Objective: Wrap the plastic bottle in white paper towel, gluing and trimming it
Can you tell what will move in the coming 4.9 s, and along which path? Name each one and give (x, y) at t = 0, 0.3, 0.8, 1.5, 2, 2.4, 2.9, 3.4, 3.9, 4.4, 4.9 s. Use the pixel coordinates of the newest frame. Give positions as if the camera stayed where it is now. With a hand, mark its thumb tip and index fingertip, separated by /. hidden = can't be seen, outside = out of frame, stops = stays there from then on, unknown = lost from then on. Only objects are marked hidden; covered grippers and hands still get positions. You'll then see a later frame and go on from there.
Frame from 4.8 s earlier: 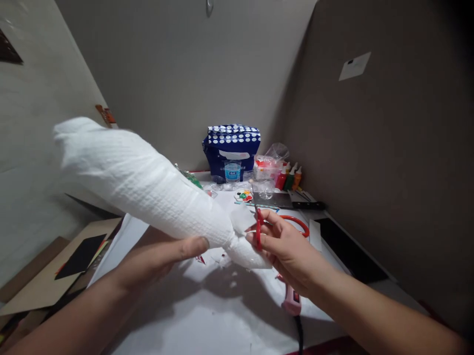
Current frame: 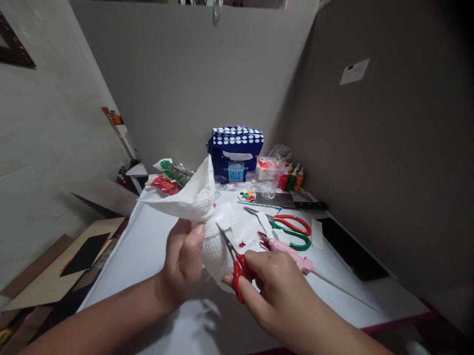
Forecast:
bottle wrapped in white paper towel: (210, 237) (214, 239) (218, 241) (218, 239) (218, 239) (219, 239) (224, 241) (222, 240) (221, 236) (218, 241) (219, 241)
small red-handled scissors: (236, 260) (238, 260) (242, 256) (241, 253) (240, 251) (247, 251) (260, 192) (272, 230) (224, 288) (241, 283) (244, 254)
left hand: (202, 218)/(214, 200) (207, 220)/(215, 198) (210, 219)/(216, 196) (212, 219)/(218, 198) (210, 218)/(220, 202) (213, 215)/(222, 203) (217, 220)/(230, 206) (214, 214)/(227, 210) (210, 217)/(215, 238) (211, 218)/(221, 199) (213, 220)/(226, 206)
right hand: (234, 275)/(247, 292) (229, 274)/(253, 289) (237, 275)/(258, 290) (233, 271)/(258, 283) (233, 268)/(260, 283) (241, 271)/(264, 283) (235, 213)/(245, 189) (239, 242)/(249, 218) (211, 329)/(232, 332) (233, 323)/(252, 325) (235, 273)/(257, 283)

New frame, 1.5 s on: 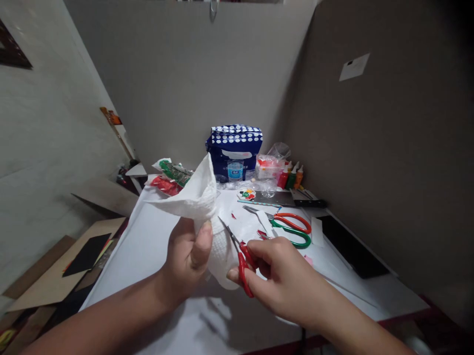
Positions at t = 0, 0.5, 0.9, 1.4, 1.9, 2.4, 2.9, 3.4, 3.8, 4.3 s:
small red-handled scissors: (240, 252) (239, 251) (246, 250) (258, 191) (269, 229) (222, 288) (240, 282) (243, 254) (240, 249) (239, 246)
left hand: (209, 218)/(216, 198) (208, 218)/(218, 201) (210, 214)/(220, 203) (215, 220)/(228, 206) (211, 214)/(225, 209) (207, 217)/(213, 238) (208, 218)/(219, 199) (210, 220)/(224, 205) (211, 219)/(228, 212) (213, 220)/(229, 212)
right hand: (232, 270)/(257, 282) (232, 268)/(259, 282) (239, 271)/(263, 282) (232, 212)/(242, 188) (237, 241)/(247, 218) (209, 329)/(231, 332) (232, 322)/(251, 324) (234, 273)/(256, 282) (234, 267)/(251, 276) (235, 261)/(253, 271)

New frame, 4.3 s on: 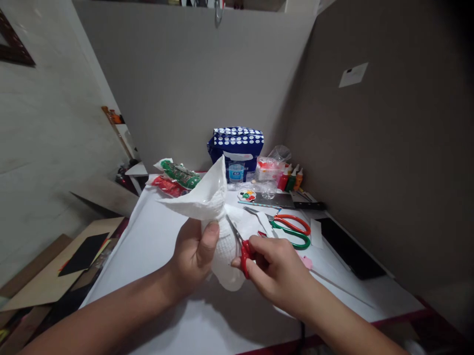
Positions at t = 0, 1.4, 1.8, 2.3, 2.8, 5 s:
bottle wrapped in white paper towel: (224, 242) (224, 241) (224, 240) (224, 240) (227, 242) (144, 190)
small red-handled scissors: (243, 246) (244, 245) (244, 244) (253, 241) (256, 192) (306, 188)
left hand: (220, 219)/(234, 212) (219, 218)/(231, 199) (217, 216)/(228, 200) (219, 215)/(230, 200) (223, 226)/(228, 202) (187, 211)/(195, 178)
right hand: (239, 260)/(257, 270) (237, 264)/(256, 271) (238, 257)/(255, 266) (242, 255)/(263, 269) (233, 207)/(239, 196) (272, 204)/(282, 191)

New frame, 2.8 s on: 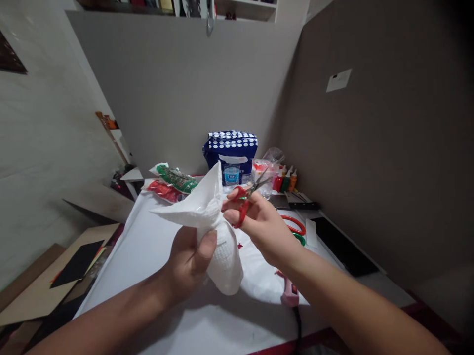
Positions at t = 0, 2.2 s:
bottle wrapped in white paper towel: (221, 245) (138, 196)
small red-handled scissors: (247, 194) (294, 189)
left hand: (216, 229)/(222, 205) (181, 215)/(189, 183)
right hand: (225, 210)/(232, 199) (263, 206)/(273, 192)

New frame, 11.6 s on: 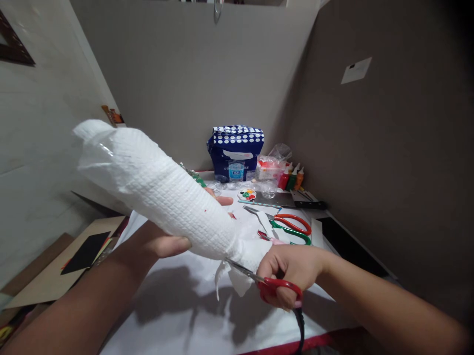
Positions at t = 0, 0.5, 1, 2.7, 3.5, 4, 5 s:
bottle wrapped in white paper towel: hidden hidden (153, 186) (205, 243) (200, 266) stops
small red-handled scissors: (263, 282) (261, 297) (273, 225) (282, 177) (268, 199) (257, 212) (254, 236)
right hand: (288, 327)/(280, 303) (287, 346)/(283, 312) (237, 247)/(251, 230) (264, 190)/(272, 178) (251, 204)/(262, 201) (238, 223)/(253, 212) (265, 239)/(270, 242)

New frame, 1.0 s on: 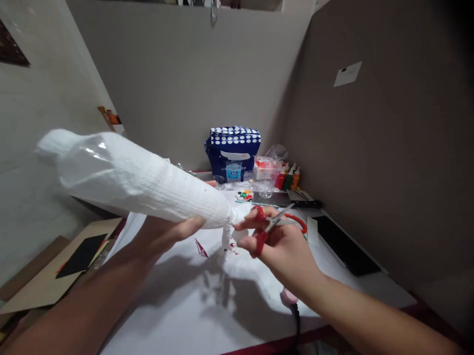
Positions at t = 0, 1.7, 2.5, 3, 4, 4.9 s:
bottle wrapped in white paper towel: (152, 185) (202, 241) (198, 264) (198, 264) (198, 264) (191, 271)
small red-handled scissors: (268, 223) (277, 177) (264, 198) (253, 211) (251, 234) (245, 246)
left hand: (209, 218)/(211, 186) (205, 210)/(216, 202) (224, 213)/(230, 234) unknown
right hand: (234, 244)/(248, 228) (260, 189)/(268, 177) (247, 203)/(258, 200) (235, 221)/(250, 211) (262, 237)/(267, 240) (250, 255)/(265, 261)

